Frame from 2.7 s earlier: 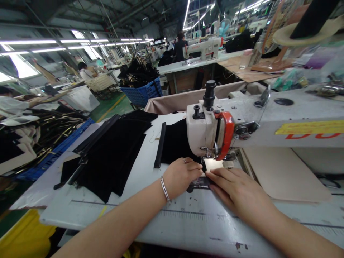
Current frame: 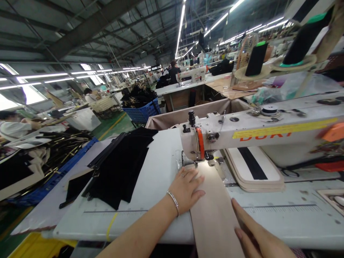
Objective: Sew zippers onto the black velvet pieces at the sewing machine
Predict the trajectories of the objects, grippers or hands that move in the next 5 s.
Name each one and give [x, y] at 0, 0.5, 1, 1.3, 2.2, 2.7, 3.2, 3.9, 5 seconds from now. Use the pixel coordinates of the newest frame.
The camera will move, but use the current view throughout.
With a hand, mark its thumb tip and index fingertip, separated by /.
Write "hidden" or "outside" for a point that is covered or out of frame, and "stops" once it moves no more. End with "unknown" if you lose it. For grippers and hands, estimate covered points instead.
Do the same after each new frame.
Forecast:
beige panel: [214, 211] [210, 208] [203, 203] [201, 201] [223, 217] [221, 213] [221, 212] [220, 214] hidden
black velvet piece with zipper: [121, 165] [121, 165] [121, 160] [121, 160] [185, 219] [189, 214] [188, 212] [187, 212] [182, 202]
left hand: [205, 195]/[205, 178] [200, 187]/[203, 175] [145, 163]/[145, 156] [129, 163]/[132, 157] [190, 176]/[191, 173] [192, 171]/[192, 170] [192, 169]/[192, 168] [193, 174]/[198, 173] outside/[212, 257]
right hand: [242, 233]/[233, 202] [234, 222]/[220, 199] [209, 199]/[205, 183] [208, 198]/[202, 180] [204, 185]/[200, 172] [202, 188]/[199, 170] [201, 187]/[198, 170] [202, 189]/[199, 173] unknown

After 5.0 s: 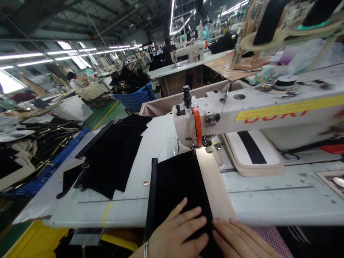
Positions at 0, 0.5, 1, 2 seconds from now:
beige panel: hidden hidden [209, 169] [203, 155]
black velvet piece with zipper: [177, 190] [179, 192] [175, 170] [169, 139]
left hand: [200, 249]/[207, 240] [202, 200]/[208, 181] [199, 218]/[206, 212] [191, 165]/[196, 164]

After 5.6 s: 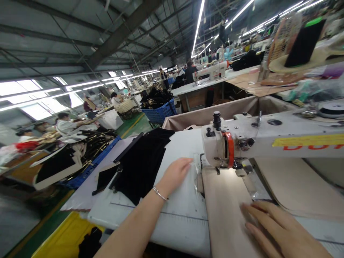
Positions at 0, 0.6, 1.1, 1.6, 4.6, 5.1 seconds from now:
beige panel: hidden [232, 218] [240, 227] [250, 231] hidden [233, 189]
black velvet piece with zipper: [142, 163] [143, 163] [191, 219] [206, 226] [200, 200] [198, 182]
left hand: [187, 168]/[191, 162] [151, 158]/[157, 149] [198, 173]/[195, 171] [215, 177]/[213, 177] outside [223, 235]/[232, 233]

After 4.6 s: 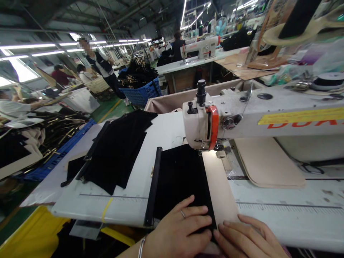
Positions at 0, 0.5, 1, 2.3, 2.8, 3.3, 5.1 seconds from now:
beige panel: hidden [214, 173] [211, 162] [209, 154] hidden hidden hidden
black velvet piece with zipper: [180, 183] [179, 166] [178, 146] [174, 133] hidden hidden hidden
beige panel: [269, 162] [269, 162] [269, 162] [269, 162] [264, 160] [260, 158] [221, 210]
left hand: [208, 245]/[210, 240] [199, 213]/[208, 211] [196, 181]/[204, 178] [193, 159]/[200, 160] unknown

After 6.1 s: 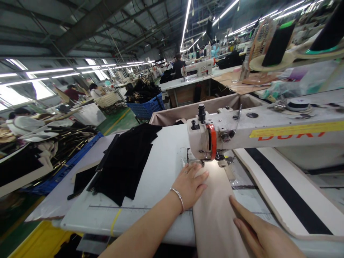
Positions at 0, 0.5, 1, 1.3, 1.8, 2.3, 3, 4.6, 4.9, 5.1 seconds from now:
beige panel: [216, 209] [209, 197] [212, 203] [214, 208] [227, 217] [233, 215] [233, 216] hidden hidden [219, 181]
black velvet piece with zipper: [125, 161] [123, 155] [145, 170] [171, 203] [188, 215] [195, 211] [195, 210] [188, 189] [186, 177] [187, 170]
left hand: [208, 188]/[210, 174] [141, 162]/[139, 156] [166, 176]/[169, 176] [173, 164]/[168, 159] [189, 172]/[193, 172] [198, 168]/[200, 167] [203, 180]/[206, 174] [208, 204]/[213, 188] [211, 229]/[219, 220] [208, 218]/[216, 214]
right hand: [240, 223]/[232, 199] [214, 195]/[208, 179] unknown

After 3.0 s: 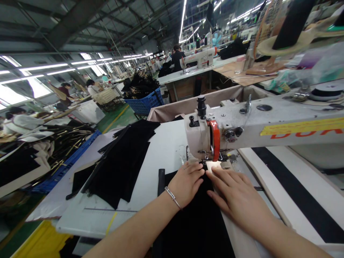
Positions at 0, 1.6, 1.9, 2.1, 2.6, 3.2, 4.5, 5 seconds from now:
beige panel: [236, 224] hidden hidden [221, 184] [219, 174] [212, 164] hidden hidden
black velvet piece with zipper: [193, 219] [185, 195] [184, 180] [184, 172] [181, 157] [177, 141] hidden hidden
beige panel: [296, 192] [296, 192] [296, 192] [296, 192] [296, 192] [296, 192] [282, 167] hidden
left hand: [203, 181]/[207, 174] [209, 208]/[215, 191] [212, 238]/[221, 227] [209, 224]/[218, 220] [205, 194]/[211, 191] [202, 169]/[206, 169] unknown

